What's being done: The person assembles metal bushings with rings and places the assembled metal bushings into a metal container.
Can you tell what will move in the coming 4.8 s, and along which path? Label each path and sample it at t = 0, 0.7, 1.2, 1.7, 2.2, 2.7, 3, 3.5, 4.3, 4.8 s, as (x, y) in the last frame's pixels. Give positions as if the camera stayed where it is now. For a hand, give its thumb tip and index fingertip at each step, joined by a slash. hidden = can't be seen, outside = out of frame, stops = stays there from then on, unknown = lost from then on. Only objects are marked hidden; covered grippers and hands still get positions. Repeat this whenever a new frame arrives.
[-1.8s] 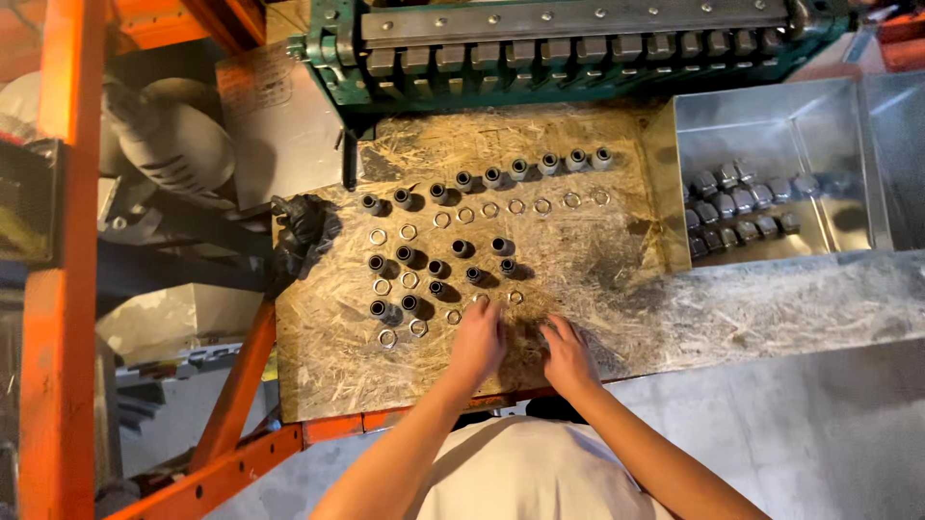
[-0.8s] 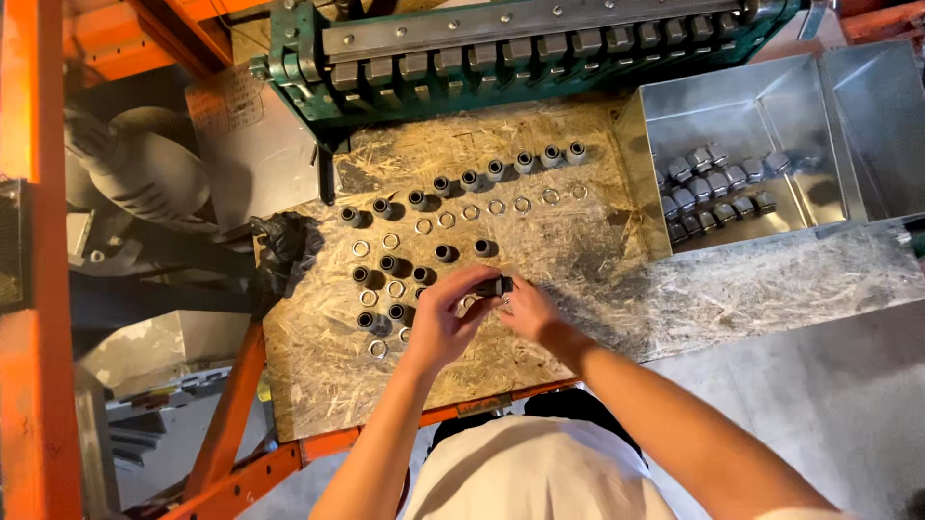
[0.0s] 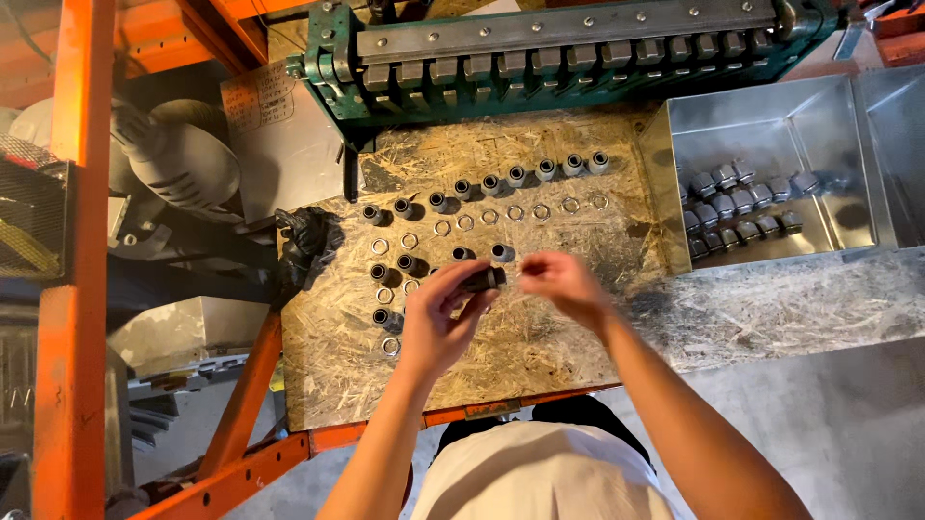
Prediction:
dark threaded metal bushing: (484, 279) (525, 276) (517, 276) (519, 278) (514, 278) (523, 291) (532, 294) (525, 288) stops
thin silver ring: (522, 272) (555, 271) (549, 274) (542, 272) (543, 273) (557, 289) (556, 289) (550, 284) stops
left hand: (498, 295)/(494, 268) (539, 293)/(540, 258) (532, 293)/(532, 258) (534, 295)/(534, 263) (531, 294)/(527, 257) (541, 312)/(538, 269) (544, 313)/(543, 269) (542, 307)/(541, 269) (542, 302)/(538, 267) (541, 300)/(536, 262)
right hand: (516, 295)/(517, 276) (556, 296)/(554, 262) (549, 297)/(554, 260) (553, 268)/(537, 260) (536, 290)/(533, 257) (552, 304)/(551, 266) (548, 303)/(547, 290) (549, 281)/(544, 264) (553, 296)/(541, 264) (548, 295)/(541, 258)

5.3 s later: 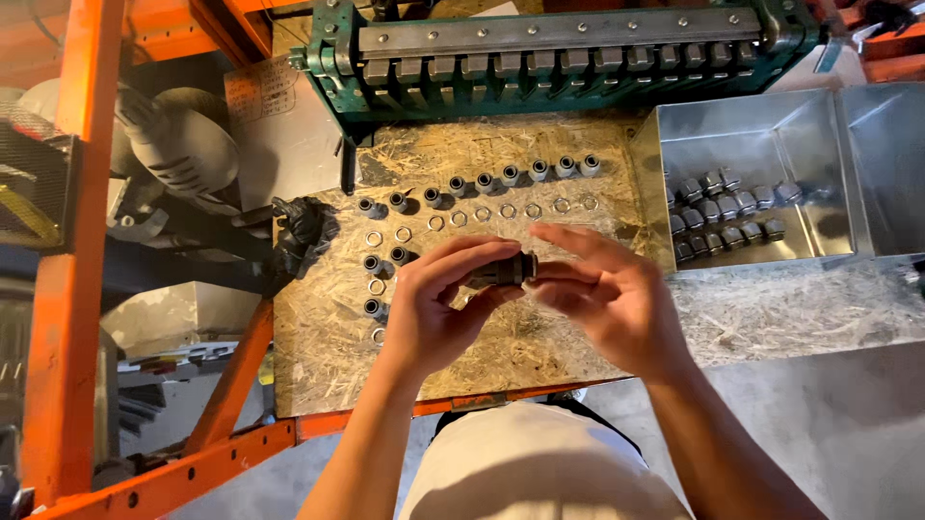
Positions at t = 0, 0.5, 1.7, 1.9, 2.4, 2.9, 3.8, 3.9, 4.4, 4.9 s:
dark threaded metal bushing: (504, 270) (510, 271) (522, 265) (521, 267) (524, 265) (525, 266) (512, 268) (514, 274) (523, 282) (521, 270)
left hand: (526, 288)/(520, 252) (527, 289)/(523, 252) (534, 280)/(532, 243) (530, 282)/(533, 243) (538, 285)/(534, 249) (543, 285)/(540, 245) (524, 284)/(521, 254) stops
right hand: (539, 283)/(535, 234) (546, 288)/(533, 257) (558, 277)/(541, 248) (557, 281)/(540, 246) (554, 288)/(539, 248) (553, 283)/(548, 248) (532, 280)/(528, 259) (530, 280)/(531, 266) (534, 283)/(526, 280) (534, 269)/(529, 261)

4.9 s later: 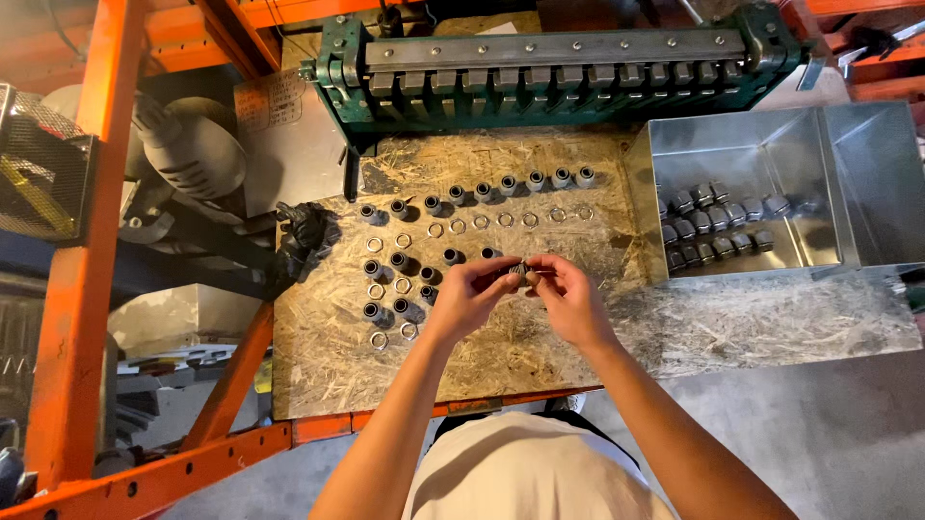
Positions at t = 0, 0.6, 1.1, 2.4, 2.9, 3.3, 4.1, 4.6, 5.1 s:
dark threaded metal bushing: (520, 274) (510, 290) (546, 292) (526, 270) (526, 274) (519, 273) (529, 264) stops
thin silver ring: (525, 274) (515, 290) (546, 292) (521, 271) (521, 274) (515, 273) (525, 264) stops
hexagonal metal bushing: (490, 256) (490, 256) (487, 254) (507, 268) (507, 271) (504, 271) (512, 264) stops
left hand: (518, 278)/(516, 259) (520, 296)/(515, 276) (485, 261)/(486, 250) (514, 272)/(508, 257) (511, 283)/(508, 262) (500, 248)/(507, 279) (509, 280)/(509, 237) (513, 262)/(511, 249) (518, 284)/(524, 256)
right hand: (533, 273)/(528, 266) (527, 286)/(520, 281) (555, 290)/(547, 288) (523, 279)/(529, 257) (522, 284)/(529, 260) (513, 281)/(525, 257) (521, 276)/(533, 252) stops

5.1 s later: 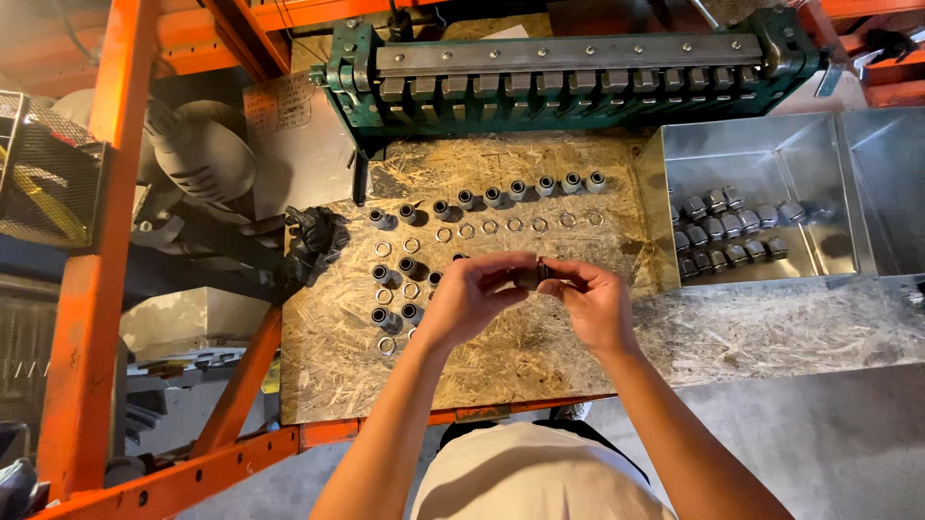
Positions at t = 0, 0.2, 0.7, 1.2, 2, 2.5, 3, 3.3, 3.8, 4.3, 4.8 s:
dark threaded metal bushing: (542, 273) (535, 282) (538, 284) (540, 283) (546, 292) (659, 312) (764, 265) (740, 171) (691, 176) (681, 183) (681, 183)
thin silver ring: (539, 272) (531, 282) (534, 283) (535, 282) (539, 291) (634, 311) (735, 272) (718, 180) hidden hidden hidden
hexagonal metal bushing: (526, 276) (521, 284) (524, 285) (526, 285) (534, 293) (639, 305) (760, 262) (735, 169) (688, 173) (678, 178) (678, 178)
left hand: (529, 294)/(535, 265) (522, 260)/(530, 274) (514, 261)/(526, 280) (529, 279)/(529, 272) (538, 296)/(532, 280) (614, 304)/(628, 297) (605, 332)/(607, 302) (552, 383)/(554, 327) (553, 343)/(561, 325) (551, 367)/(560, 332) (520, 362)/(524, 340)
right hand: (533, 286)/(543, 262) (525, 289)/(534, 264) (533, 288)/(539, 267) (531, 290)/(537, 270) (538, 302)/(537, 280) (629, 317)/(628, 301) (710, 269)/(716, 258) (703, 182)/(709, 180) (671, 183)/(688, 184) (685, 178)/(705, 167) (560, 293)/(556, 288)

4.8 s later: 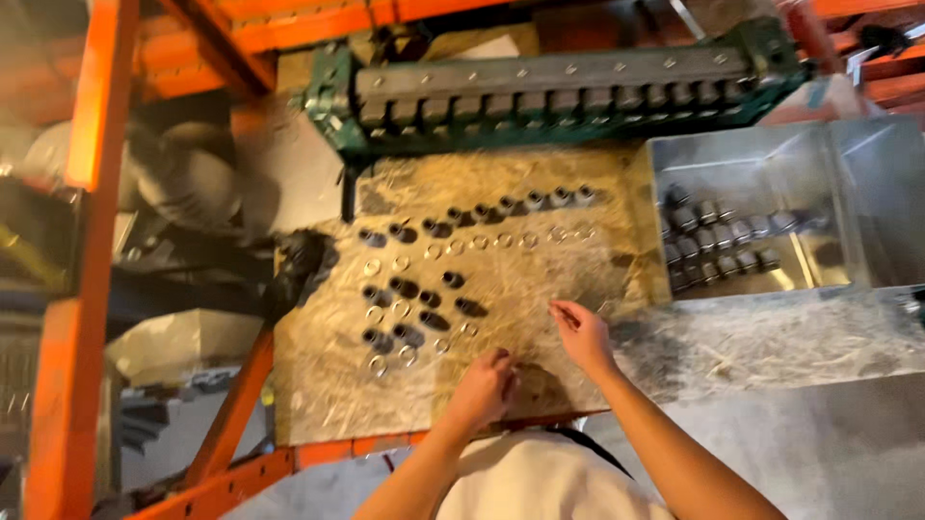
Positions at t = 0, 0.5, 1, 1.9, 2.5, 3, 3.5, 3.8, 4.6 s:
dark threaded metal bushing: (464, 305) hidden hidden (419, 351) (421, 329) (442, 316) (444, 322) (446, 324) (445, 334)
thin silver ring: (468, 329) (468, 329) (468, 329) (476, 319) (484, 310) (479, 311) (467, 322) (461, 329) (474, 326)
left hand: (514, 382)/(518, 360) (476, 323)/(474, 292) (464, 316)/(469, 300) (425, 361)/(423, 340) (426, 339)/(425, 314) (453, 333)/(451, 301) (448, 337)/(450, 305) (449, 337)/(454, 306) (452, 346)/(456, 327)
right hand: (553, 312)/(550, 306) (517, 340)/(513, 332) (516, 354)/(512, 344) (463, 346)/(463, 327) (484, 309)/(479, 301) (482, 329)/(483, 297) (470, 344)/(468, 314) (465, 348)/(459, 334) (476, 332)/(473, 309)

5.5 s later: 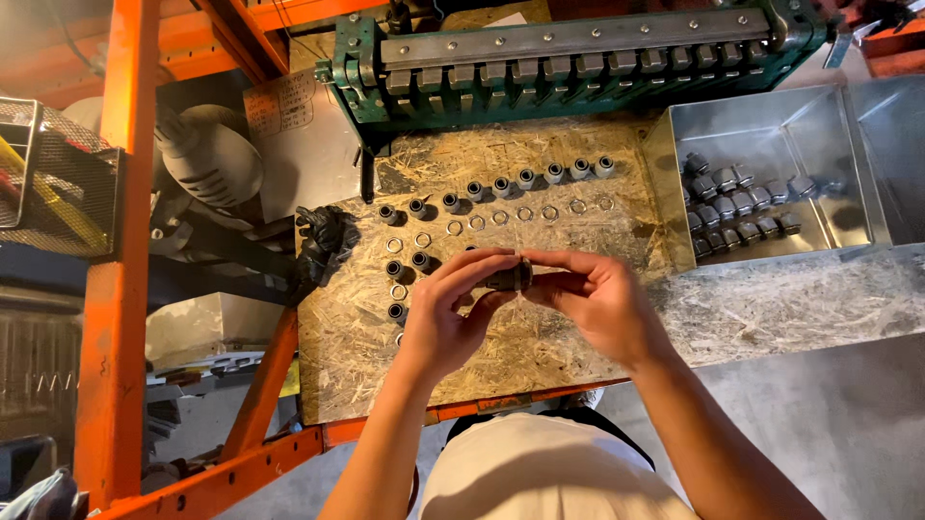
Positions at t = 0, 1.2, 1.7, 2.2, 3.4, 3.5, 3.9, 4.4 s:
dark threaded metal bushing: (504, 276) (512, 279) (512, 279) (507, 284) (520, 289) (524, 287) (551, 266) (541, 252)
thin silver ring: (526, 274) (538, 276) (537, 275) (532, 281) (542, 286) (546, 285) (569, 264) (559, 248)
left hand: (513, 290)/(517, 265) (525, 296)/(523, 266) (520, 296)/(518, 263) (514, 296)/(512, 263) (531, 305)/(532, 272) (535, 305)/(536, 272) (562, 279)/(561, 247) (543, 266)/(535, 233)
right hand: (527, 288)/(524, 256) (550, 283)/(533, 258) (547, 302)/(534, 272) (528, 305)/(520, 280) (540, 305)/(544, 260) (544, 293)/(543, 270) (569, 246)/(560, 244) (554, 255)/(551, 233)

